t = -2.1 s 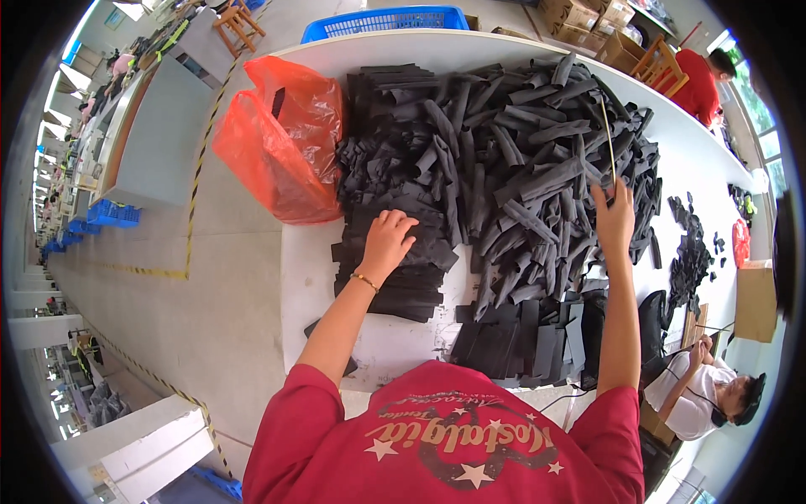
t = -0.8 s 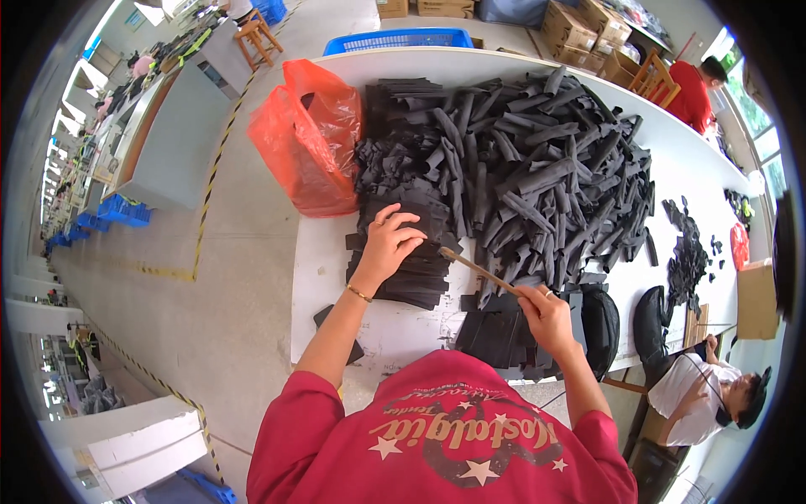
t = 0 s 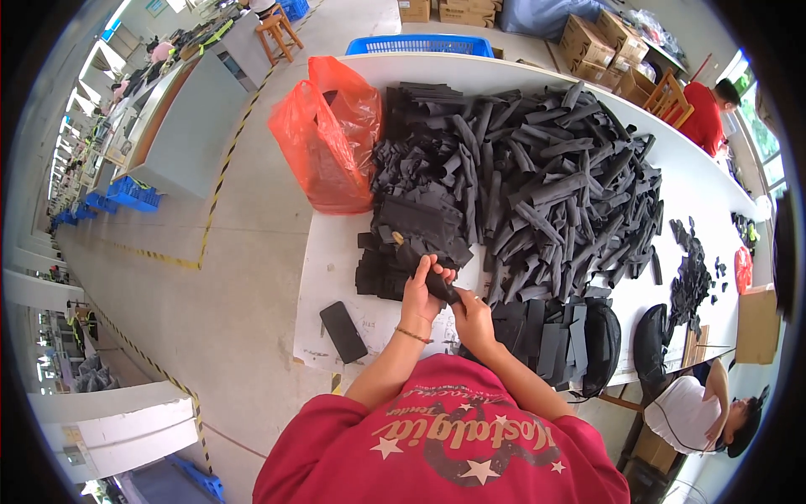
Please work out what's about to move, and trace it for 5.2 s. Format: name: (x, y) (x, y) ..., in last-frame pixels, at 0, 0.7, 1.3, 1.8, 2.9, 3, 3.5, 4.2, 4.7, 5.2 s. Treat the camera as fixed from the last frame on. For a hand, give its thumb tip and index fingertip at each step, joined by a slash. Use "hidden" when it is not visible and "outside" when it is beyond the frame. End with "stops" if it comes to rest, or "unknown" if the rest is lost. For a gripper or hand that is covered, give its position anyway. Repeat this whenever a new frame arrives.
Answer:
flat wooden stick: (428, 272) (480, 306) (518, 216) (616, 121) (445, 257) (430, 273) (449, 292) (448, 258) (452, 259) (434, 301)
black fabric sleeve: (431, 276) (440, 273) (495, 279) (560, 151) hidden hidden hidden hidden hidden hidden
black fabric sleeve: hidden hidden hidden hidden (436, 249) (424, 268) (435, 266) (445, 260) (448, 263) (411, 262)
left hand: (424, 257)/(434, 256) (423, 233)/(435, 235) (495, 287)/(495, 299) (467, 281)/(467, 289) (435, 250)/(429, 235) (416, 251)/(423, 243) (437, 255)/(444, 253) (447, 261)/(456, 259) (450, 262)/(458, 259) (405, 234)/(415, 239)
right hand: (456, 304)/(456, 292) (490, 339)/(503, 335) (515, 261)/(513, 266) (593, 143)/(591, 145) (472, 286)/(472, 282) (457, 299)/(459, 296) (457, 312)/(462, 316) (457, 300)/(458, 302) (456, 303)/(459, 313) (456, 340)/(458, 339)

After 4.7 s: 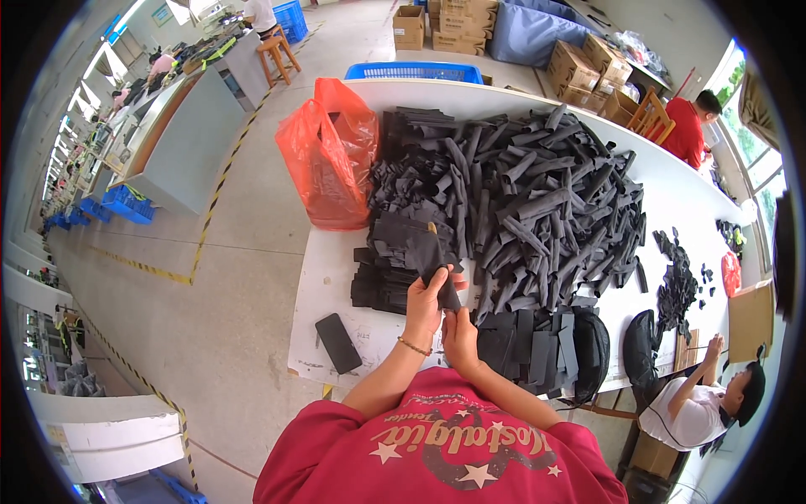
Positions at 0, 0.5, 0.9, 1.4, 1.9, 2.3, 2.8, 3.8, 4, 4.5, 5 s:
flat wooden stick: (445, 270) (428, 310) (470, 358) (488, 233) (565, 199) (543, 183) (468, 261) (436, 266) (467, 294) (452, 290) (427, 281)
black fabric sleeve: (441, 272) (406, 272) (425, 298) (445, 283) (538, 206) hidden hidden hidden hidden hidden hidden
black fabric sleeve: hidden hidden hidden hidden hidden (411, 238) (409, 242) (404, 254) (390, 255) (422, 271) (425, 283)
left hand: (443, 271)/(451, 268) (401, 245)/(410, 251) (391, 247)/(403, 252) (423, 252)/(429, 252) (464, 305)/(463, 320) (415, 252)/(415, 244) (415, 246)/(413, 242) (400, 257)/(407, 257) (382, 249)/(385, 248) (417, 266)/(416, 267) (422, 264)/(431, 265)
right hand: (449, 310)/(452, 321) (449, 346)/(452, 346) (495, 389)/(503, 383) (468, 279)/(470, 282) (531, 221)/(527, 226) (547, 222)/(547, 222) (508, 278)/(503, 268) (463, 304)/(465, 292) (494, 326)/(494, 317) (477, 316)/(477, 307) (450, 317)/(453, 309)

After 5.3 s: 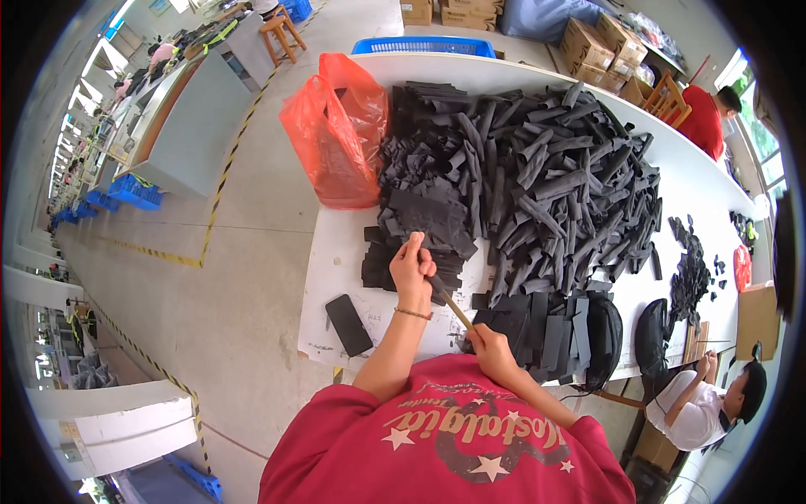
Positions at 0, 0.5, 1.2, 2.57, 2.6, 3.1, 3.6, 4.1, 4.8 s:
flat wooden stick: (450, 301) (479, 303) (488, 225) (485, 239) (483, 239) (434, 243) (484, 319) (477, 228) (539, 169)
black fabric sleeve: (432, 277) (433, 264) (480, 257) hidden hidden hidden hidden hidden hidden
black fabric sleeve: hidden hidden hidden (434, 219) (439, 221) (433, 245) (437, 263) (484, 265) hidden
left hand: (421, 235)/(428, 240) (419, 226)/(427, 229) (473, 251)/(471, 246) (443, 215)/(443, 214) (453, 221)/(452, 218) (429, 230)/(440, 231) (412, 214)/(423, 218) (486, 265)/(490, 272) (460, 240)/(462, 239)
right hand: (471, 333)/(474, 334) (497, 338)/(511, 323) (485, 268)/(489, 275) (513, 253)/(511, 244) (508, 254)/(507, 244) (459, 284)/(463, 285) (500, 351)/(508, 349) (495, 254)/(496, 257) (554, 210)/(555, 209)

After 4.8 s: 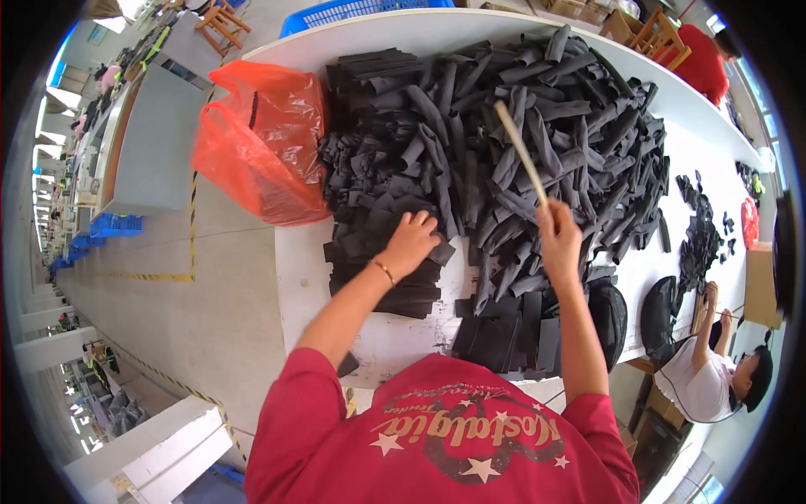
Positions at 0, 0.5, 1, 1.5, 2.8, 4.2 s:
flat wooden stick: (523, 154) (484, 270) (470, 287) (484, 299) (427, 292) (457, 243)
black fabric sleeve: hidden (414, 237) (411, 260) (411, 268) (406, 283) (465, 289)
left hand: (434, 245)/(437, 242) (421, 236)/(421, 232) (431, 267)/(430, 263) (418, 270)/(417, 264) (407, 271)/(421, 266) (472, 295)/(472, 304)
right hand: (545, 209)/(546, 204) (523, 299)/(525, 289) (510, 312)/(511, 302) (529, 329)/(532, 319) (442, 327)/(449, 332) (476, 280)/(480, 279)

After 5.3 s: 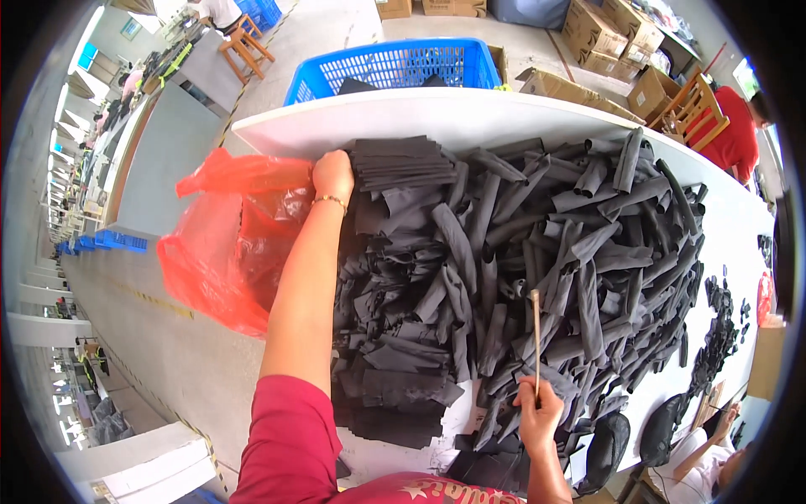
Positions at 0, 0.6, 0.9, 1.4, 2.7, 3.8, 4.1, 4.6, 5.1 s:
flat wooden stick: (536, 344) (492, 391) (473, 457) (390, 440) (453, 485) (773, 292) (562, 341) (483, 415) (417, 437)
black fabric sleeve: (368, 170) (380, 340) (379, 423) (380, 451) (408, 436) (653, 330) hidden hidden hidden
black fabric sleeve: hidden hidden hidden hidden hidden hidden (409, 365) (416, 390) (406, 449)
left hand: (338, 164)/(339, 167) (378, 354)/(360, 346) (380, 428)/(370, 426) (434, 500)/(432, 490) (358, 397)/(376, 411) (437, 450)/(436, 451) (429, 378)/(428, 373) (424, 393)/(425, 389) (402, 457)/(388, 430)
right hand: (527, 385)/(523, 381) (549, 437)/(546, 428) (541, 480)/(535, 479) (458, 473)/(454, 468) outside (716, 327)/(691, 321) (576, 395)/(563, 395) (524, 440)/(526, 434) (450, 459)/(451, 447)

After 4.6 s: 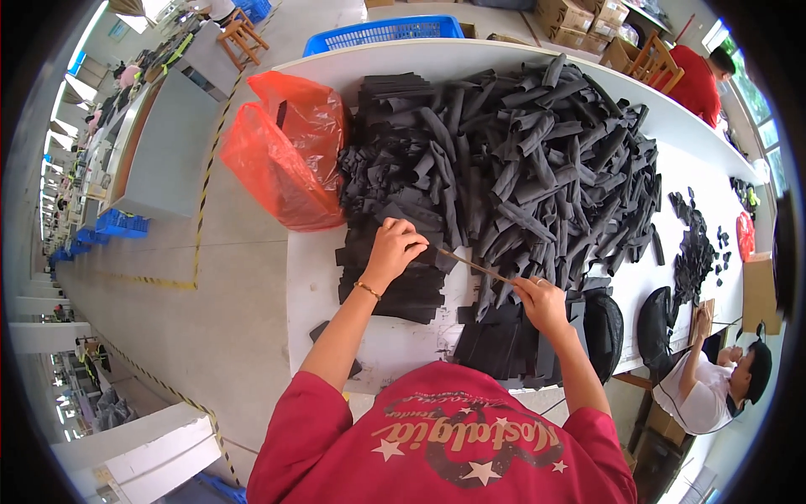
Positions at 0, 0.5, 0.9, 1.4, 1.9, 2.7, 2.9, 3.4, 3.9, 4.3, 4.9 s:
flat wooden stick: (476, 266) (422, 291) (426, 308) (459, 342) (450, 337) (514, 262) (511, 243) (496, 241) (470, 250) (617, 148) (484, 284)
black fabric sleeve: (417, 247) (414, 289) (408, 286) (428, 297) (420, 299) (454, 320) (461, 319) (455, 313) (448, 313) (532, 202) hidden
left hand: (424, 249)/(424, 244) (411, 272)/(398, 253) (401, 263)/(413, 263) (409, 264)/(426, 264) (400, 260)/(414, 269) (377, 258)/(398, 256) (463, 302)/(469, 306) (457, 306)/(451, 300) (444, 286)/(453, 290) (467, 314)/(469, 318) (419, 244)/(422, 242)
right hand: (517, 288)/(518, 283) (454, 312)/(453, 302) (447, 335)/(450, 335) (485, 378)/(489, 373) (481, 376)/(486, 374) (473, 322)/(474, 324) (480, 302)/(481, 302) (474, 297)/(473, 299) (463, 310)/(463, 313) (565, 196)/(558, 200) (512, 315)/(513, 308)

